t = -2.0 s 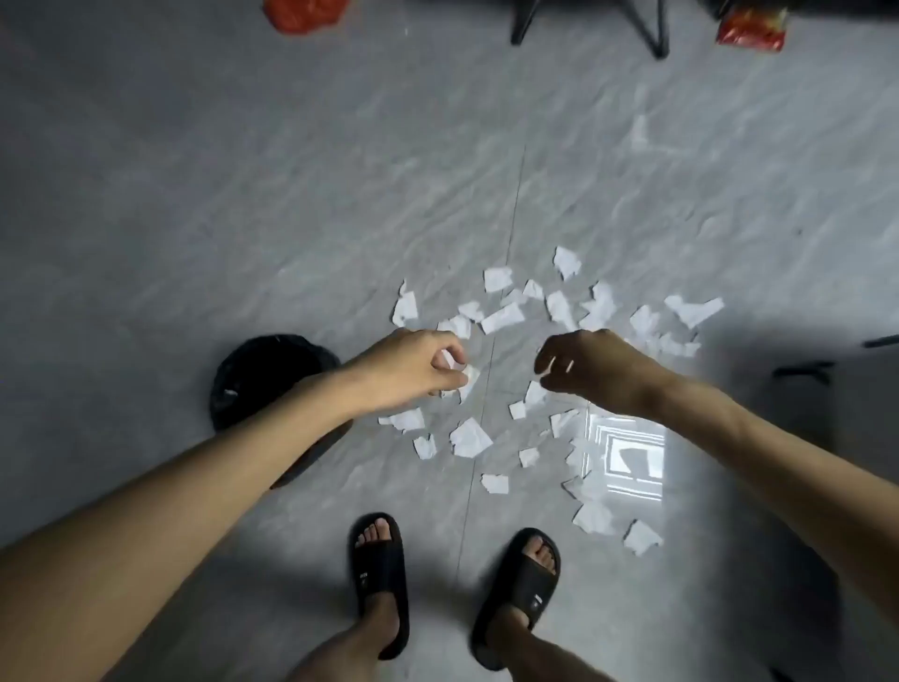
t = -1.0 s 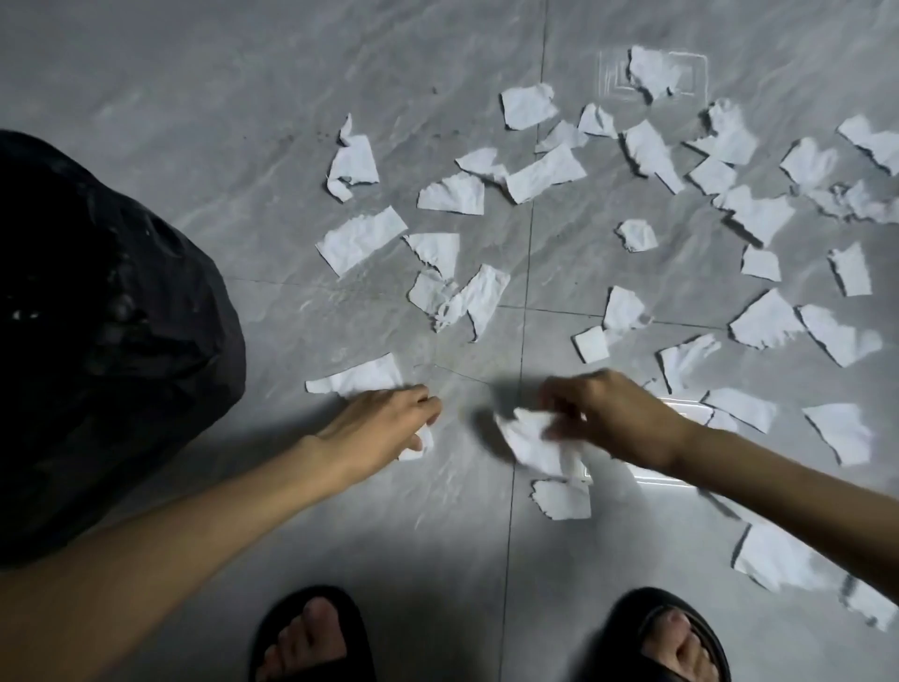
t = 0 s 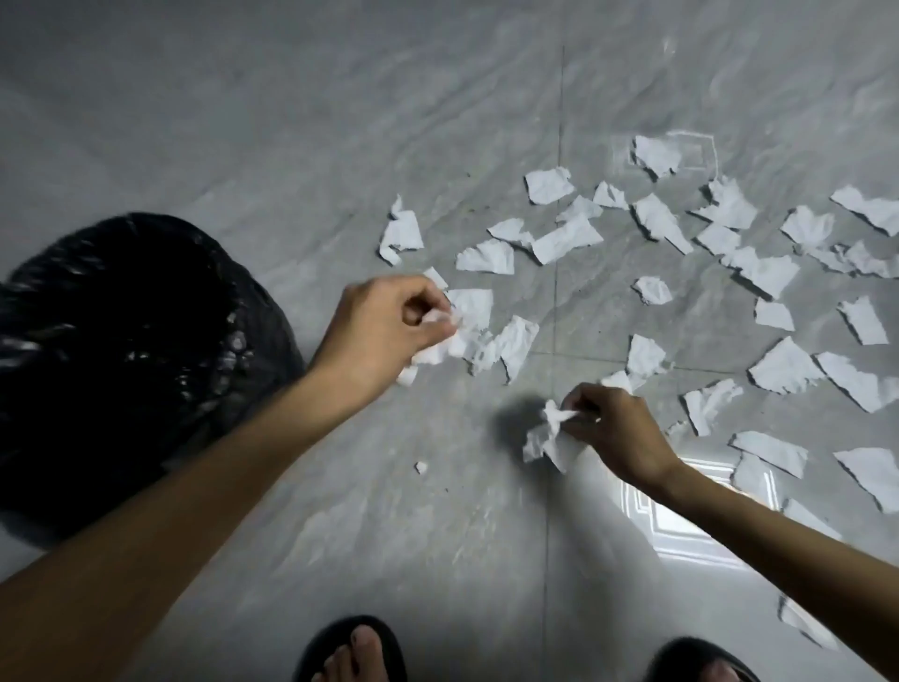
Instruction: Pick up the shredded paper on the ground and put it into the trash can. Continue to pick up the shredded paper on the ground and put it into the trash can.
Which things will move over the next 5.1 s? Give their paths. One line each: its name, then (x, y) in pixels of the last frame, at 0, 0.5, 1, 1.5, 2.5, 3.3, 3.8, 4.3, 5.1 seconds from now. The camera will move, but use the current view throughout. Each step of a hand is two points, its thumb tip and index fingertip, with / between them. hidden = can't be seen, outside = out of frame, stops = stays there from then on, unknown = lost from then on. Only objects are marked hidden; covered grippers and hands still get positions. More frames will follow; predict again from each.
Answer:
white paper scraps: (435, 337) (84, 313) hidden hidden hidden hidden hidden hidden hidden
white paper scraps: (552, 433) (191, 224) hidden hidden hidden hidden hidden hidden hidden
white paper scraps: (472, 305) (472, 305) (472, 305) (472, 305) (484, 332) (475, 280) (151, 366) hidden hidden
white paper scraps: (508, 346) (508, 346) (508, 346) (508, 346) (526, 375) (539, 323) (114, 252) hidden hidden
left hand: (454, 326)/(448, 322) (117, 315)/(118, 305) (170, 279)/(183, 230) (424, 475)/(429, 448) (472, 345)/(474, 344) (454, 272)/(452, 268) (129, 380)/(122, 362) (160, 213)/(174, 173) (433, 273)/(429, 252)
right hand: (570, 425)/(569, 426) (213, 221)/(199, 209) (317, 259)/(302, 255) (583, 400)/(579, 380) (561, 366)/(551, 362) (543, 324)/(547, 331) (130, 249)/(119, 244) (293, 186)/(281, 185) (499, 267)/(493, 260)

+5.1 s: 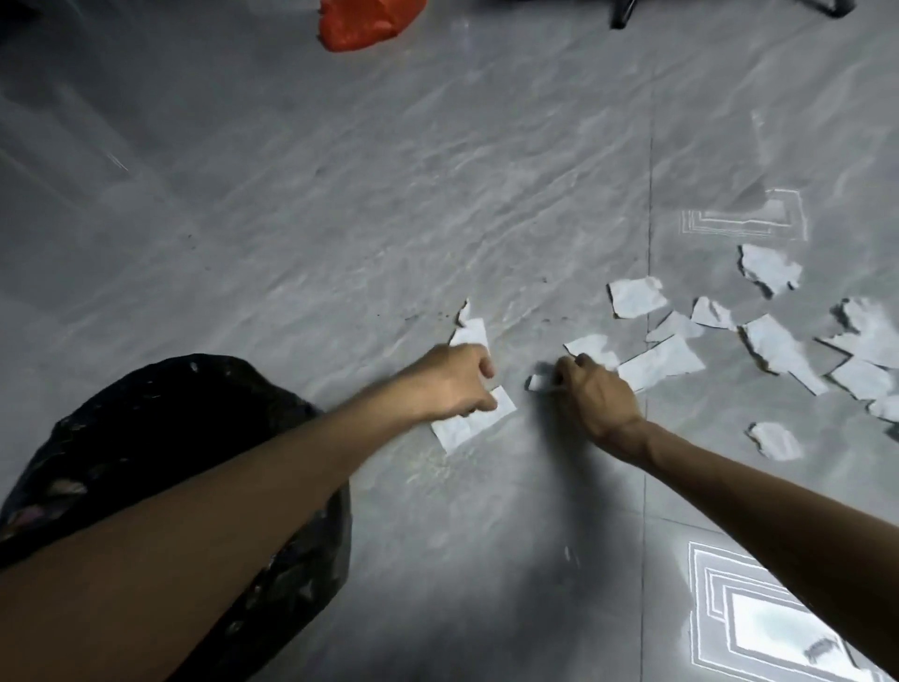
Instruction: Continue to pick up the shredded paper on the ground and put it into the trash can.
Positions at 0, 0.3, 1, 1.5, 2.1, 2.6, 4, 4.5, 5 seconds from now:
trash can with black liner: (183, 506) (183, 506) (183, 506) (183, 506) (183, 506) (231, 506) (436, 327) stops
white paper scraps: (473, 420) (499, 411) (483, 334) (474, 350) (155, 502) (174, 520) hidden hidden hidden
white paper scraps: (545, 380) (583, 344) (625, 348) (579, 385) (183, 462) hidden hidden hidden hidden
white paper scraps: (660, 363) (660, 363) (660, 363) (660, 363) (660, 363) (660, 363) (677, 359) (687, 338) (718, 260)
white paper scraps: (774, 440) (774, 440) (774, 440) (774, 440) hidden hidden (770, 400) (778, 360) (742, 343)
left hand: (496, 412)/(492, 381) (474, 428)/(479, 416) (482, 342)/(481, 340) (478, 331)/(481, 326) (156, 524)/(160, 508) (198, 444)/(222, 425) (680, 381)/(665, 352) (687, 345)/(681, 342) (704, 261)/(697, 253)
right hand: (570, 392)/(563, 380) (596, 349)/(600, 332) (608, 352)/(613, 363) (563, 395)/(566, 408) (153, 498)/(152, 457) (301, 410)/(324, 444) (789, 397)/(797, 397) (792, 370)/(791, 373) (740, 321)/(741, 335)

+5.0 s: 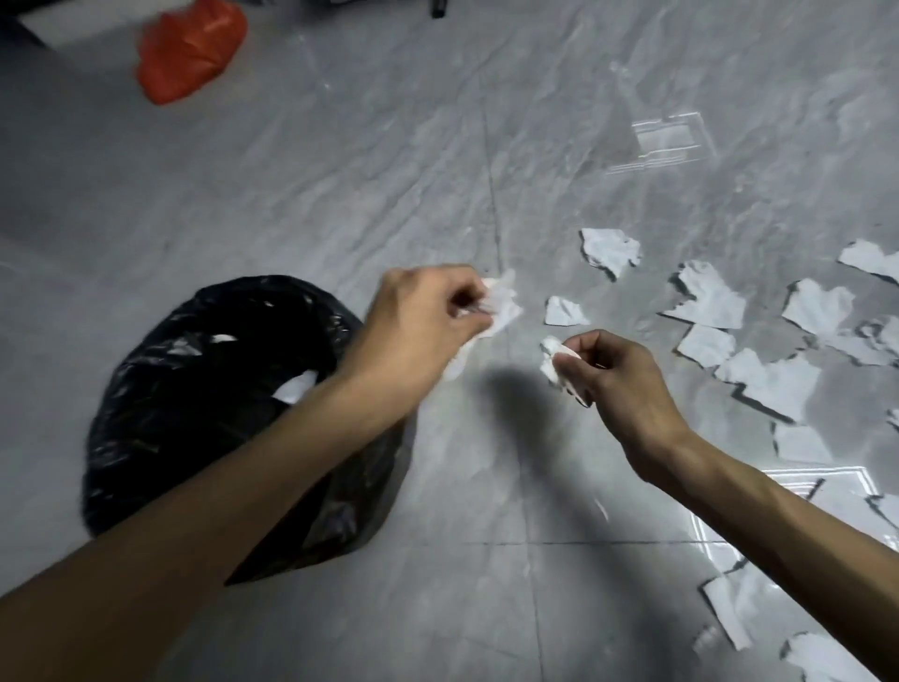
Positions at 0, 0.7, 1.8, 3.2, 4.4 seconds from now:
white paper scraps: (489, 309) (269, 403) hidden hidden hidden
white paper scraps: (565, 312) hidden (562, 297) (201, 359) hidden
white paper scraps: (707, 297) (707, 297) (713, 303) (249, 356) hidden
white paper scraps: (733, 602) (733, 602) (733, 602) hidden (712, 631)
white paper scraps: (850, 665) (850, 665) (850, 665) hidden (802, 666)
left hand: (473, 316)/(464, 310) (252, 326)/(271, 293) (575, 285)/(570, 284) (187, 393)/(212, 350) (728, 674)/(783, 618)
right hand: (547, 350)/(552, 364) (354, 296)/(329, 290) (750, 306)/(747, 301) (280, 353)/(275, 340) outside/(829, 668)

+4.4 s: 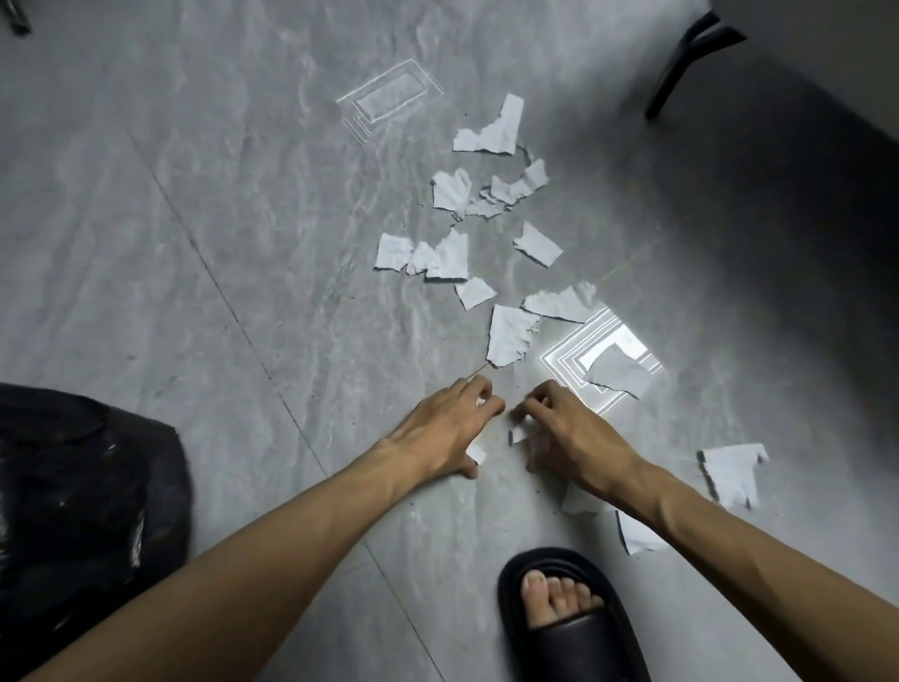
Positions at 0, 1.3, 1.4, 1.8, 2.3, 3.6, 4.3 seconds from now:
white paper scraps: (476, 451) (281, 355) (189, 364) outside hidden hidden hidden
white paper scraps: (525, 435) (419, 383) (342, 394) outside hidden hidden hidden
white paper scraps: (618, 371) hidden hidden hidden hidden (571, 426) outside
white paper scraps: (733, 472) (733, 472) hidden hidden hidden (655, 525) (17, 369)
left hand: (477, 471)/(493, 413) (273, 345)/(254, 342) (150, 366)/(124, 366) outside outside (591, 423)/(578, 423) outside
right hand: (533, 453)/(523, 425) (420, 380)/(422, 383) (323, 395)/(326, 399) outside (111, 372)/(75, 375) (649, 501)/(634, 487) (142, 346)/(138, 343)

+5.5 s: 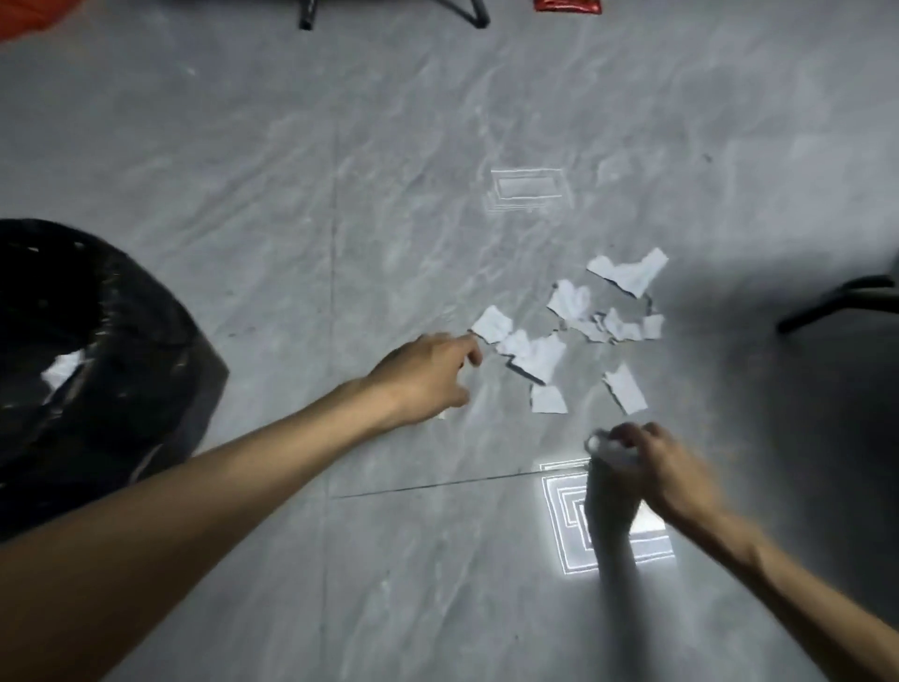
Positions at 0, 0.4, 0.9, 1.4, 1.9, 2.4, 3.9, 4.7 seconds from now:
white paper scraps: (523, 347) (523, 347) (523, 347) (523, 347) (527, 353) (381, 240) hidden hidden
white paper scraps: (610, 449) (576, 423) (575, 395) (607, 393) (592, 385) (443, 341) hidden hidden
left hand: (464, 392)/(476, 358) (456, 419)/(455, 406) (442, 414)/(429, 405) (485, 319)/(474, 323) (513, 343)/(508, 333) (372, 234)/(371, 231) (530, 341)/(540, 310) (570, 321)/(567, 312)
right hand: (605, 460)/(615, 445) (590, 432)/(589, 428) (598, 396)/(588, 374) (624, 399)/(620, 397) (601, 388)/(602, 388) (436, 339)/(443, 350) (615, 346)/(618, 337) (636, 331)/(636, 331)

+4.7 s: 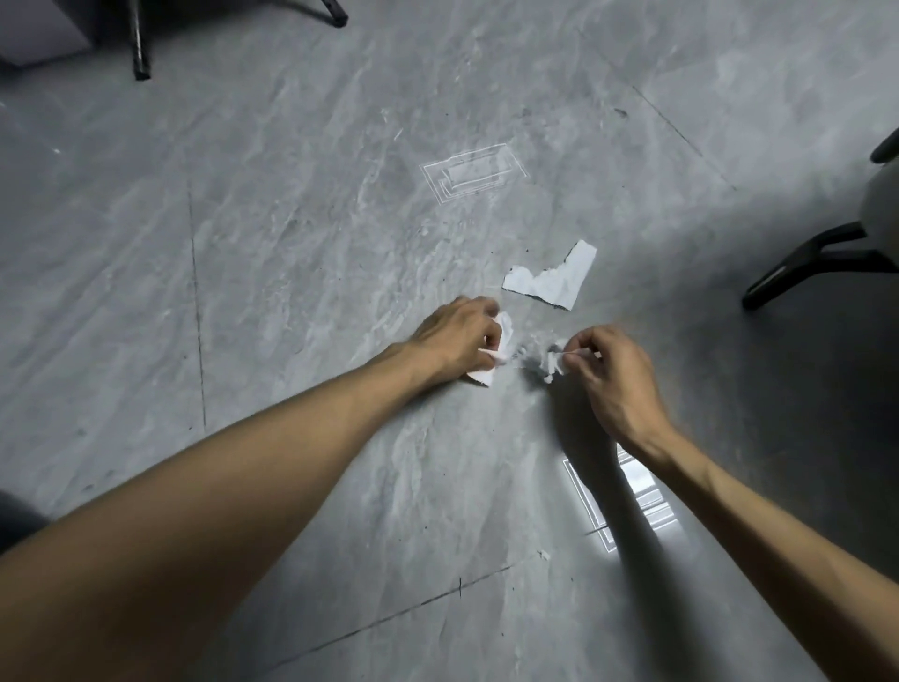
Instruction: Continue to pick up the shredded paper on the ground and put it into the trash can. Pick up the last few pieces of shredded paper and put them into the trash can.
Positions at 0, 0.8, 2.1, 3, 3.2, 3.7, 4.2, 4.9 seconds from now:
white paper scraps: (493, 349) (172, 424) hidden hidden hidden hidden hidden hidden
white paper scraps: (552, 361) (330, 400) hidden hidden hidden hidden hidden hidden
V-shaped white paper scrap: (553, 280) (553, 280) (553, 280) (460, 349) (344, 509) (342, 594) (188, 624) outside
left hand: (492, 362)/(487, 350) (144, 434)/(105, 434) (84, 427)/(93, 414) (345, 449)/(335, 404) (379, 485)/(371, 464) (359, 555)/(355, 564) (196, 579)/(195, 580) outside
right hand: (569, 359)/(568, 361) (318, 408)/(311, 385) (299, 399)/(286, 397) (468, 362)/(468, 351) (370, 495)/(371, 469) (545, 561)/(547, 557) (393, 537)/(381, 552) outside

